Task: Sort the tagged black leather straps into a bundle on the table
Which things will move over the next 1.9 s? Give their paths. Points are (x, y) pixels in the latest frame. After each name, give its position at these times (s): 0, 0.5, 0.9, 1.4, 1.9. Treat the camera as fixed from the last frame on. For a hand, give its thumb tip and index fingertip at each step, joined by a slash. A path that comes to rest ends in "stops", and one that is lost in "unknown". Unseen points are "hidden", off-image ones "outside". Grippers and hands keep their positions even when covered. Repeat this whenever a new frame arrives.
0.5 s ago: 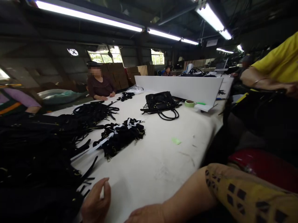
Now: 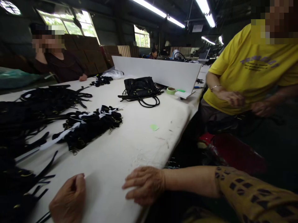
right hand: (133, 206)/(126, 197) (127, 156)/(124, 154) (120, 139)/(118, 140) (166, 112)/(160, 115) (168, 117)/(166, 119)

